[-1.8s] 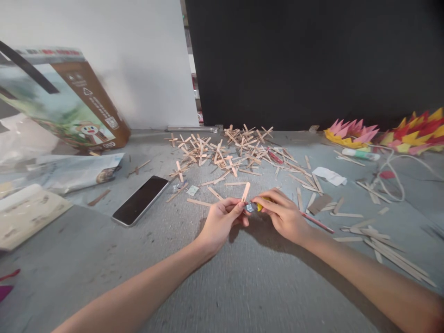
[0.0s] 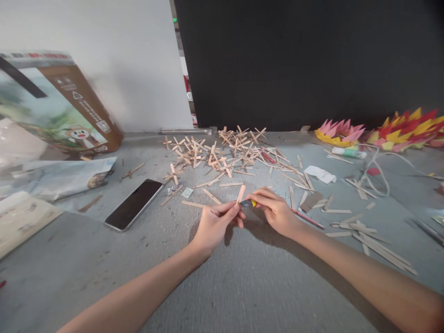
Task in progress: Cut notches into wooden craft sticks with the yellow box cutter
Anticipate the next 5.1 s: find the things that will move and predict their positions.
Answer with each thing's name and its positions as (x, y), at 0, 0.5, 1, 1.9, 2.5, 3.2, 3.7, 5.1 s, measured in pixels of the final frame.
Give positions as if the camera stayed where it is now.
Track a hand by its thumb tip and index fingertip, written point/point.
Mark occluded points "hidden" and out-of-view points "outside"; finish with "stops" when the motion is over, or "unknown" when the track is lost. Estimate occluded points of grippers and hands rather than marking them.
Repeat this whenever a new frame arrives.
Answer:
left hand: (242, 205)/(245, 219) (242, 205)/(244, 222) (242, 204)/(243, 222) (241, 204)/(243, 222) (241, 205)/(243, 223) (242, 205)/(239, 225) (241, 206)/(240, 225) (244, 208)/(236, 212)
right hand: (261, 202)/(242, 199) (260, 202)/(241, 198) (261, 202)/(242, 198) (259, 202)/(241, 197) (260, 202)/(240, 198) (259, 203)/(240, 198) (258, 203)/(240, 199) (242, 206)/(243, 211)

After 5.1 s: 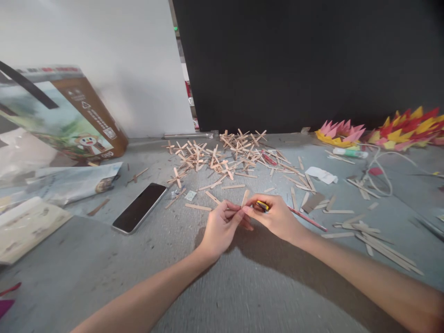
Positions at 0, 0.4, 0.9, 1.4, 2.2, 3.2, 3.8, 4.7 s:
yellow and black box cutter: (262, 205) (261, 206) (260, 205) (261, 205) (261, 204) (254, 206) (252, 207) (254, 195)
left hand: (246, 210)/(239, 214) (248, 212)/(242, 216) (248, 211)/(239, 215) (247, 212)/(239, 204) (245, 209)/(240, 204) (244, 207)/(241, 212) (245, 209)/(242, 213) (238, 203)/(237, 203)
right hand: (244, 208)/(245, 213) (249, 208)/(250, 215) (245, 208)/(249, 216) (244, 207)/(247, 213) (250, 205)/(246, 204) (255, 207)/(246, 205) (254, 207)/(245, 205) (255, 197)/(255, 202)

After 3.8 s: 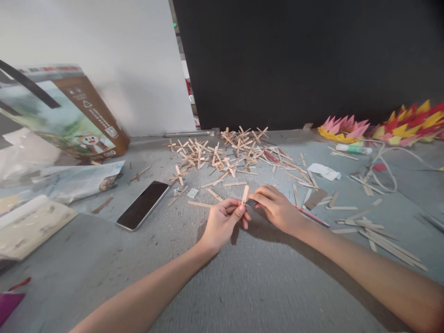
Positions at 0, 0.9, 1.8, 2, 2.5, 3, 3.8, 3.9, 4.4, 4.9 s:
yellow and black box cutter: (254, 203) (256, 192) (265, 209) (265, 210) (264, 212) (265, 203) (267, 208) stops
left hand: (247, 206)/(244, 210) (240, 199)/(239, 200) (243, 203)/(239, 203) stops
right hand: (256, 204)/(247, 202) (257, 194)/(257, 199) (253, 206)/(245, 207) (253, 207)/(247, 213) (260, 210)/(248, 205) (271, 210)/(250, 203) (256, 206)/(256, 216) (255, 207)/(255, 216) (254, 209)/(255, 219) (260, 211)/(268, 220)

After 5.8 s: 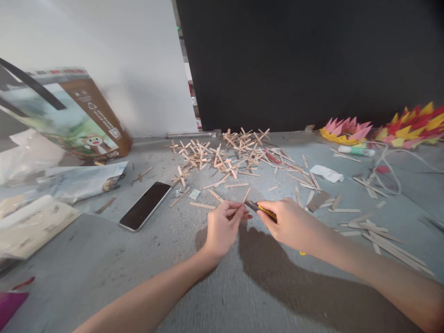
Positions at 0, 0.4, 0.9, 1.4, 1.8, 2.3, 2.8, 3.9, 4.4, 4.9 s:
yellow and black box cutter: (270, 215) (274, 220) (286, 229) (279, 223) (280, 231) (270, 199) (263, 206) (275, 196) (272, 201) (269, 203)
wooden craft stick: (244, 202) (246, 203) (245, 201) (246, 201) (243, 201) (244, 201) (249, 215) (247, 202) stops
left hand: (245, 206)/(242, 211) (246, 209)/(244, 213) (245, 203)/(244, 209) (247, 206)/(246, 205) (245, 203)/(245, 204) (248, 205)/(247, 208) (258, 217)/(253, 227) (243, 202)/(247, 218) (247, 206)/(247, 223) (249, 209)/(249, 225)
right hand: (262, 214)/(274, 223) (259, 218)/(271, 230) (259, 215)/(274, 227) (258, 214)/(271, 228) (253, 213)/(266, 228) (253, 201)/(255, 207) (249, 209)/(253, 217) (257, 193)/(260, 200) (253, 198)/(256, 206) (253, 197)/(259, 210)

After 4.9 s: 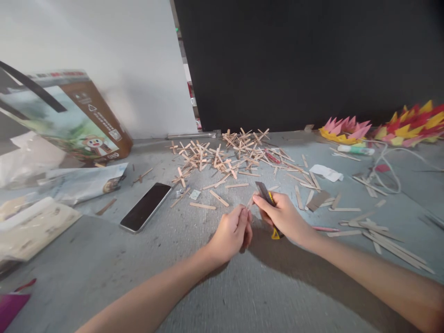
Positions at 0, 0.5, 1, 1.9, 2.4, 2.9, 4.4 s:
yellow and black box cutter: (268, 203) (267, 204) (266, 207) (255, 205) (255, 205) (254, 203) (254, 208)
wooden craft stick: (248, 205) (240, 202) (239, 202) (245, 201) (244, 201) (245, 204) (244, 200)
left hand: (249, 209)/(249, 225) (237, 195)/(239, 203) (249, 205)/(249, 209) (246, 203)/(244, 209) (245, 201)/(243, 208) (252, 208)/(248, 202) (244, 202)/(245, 213)
right hand: (253, 197)/(259, 210) (251, 201)/(255, 207) (251, 206)/(255, 211) (262, 205)/(248, 204) (263, 205)/(248, 203) (263, 204)/(249, 202) (257, 213)/(245, 208)

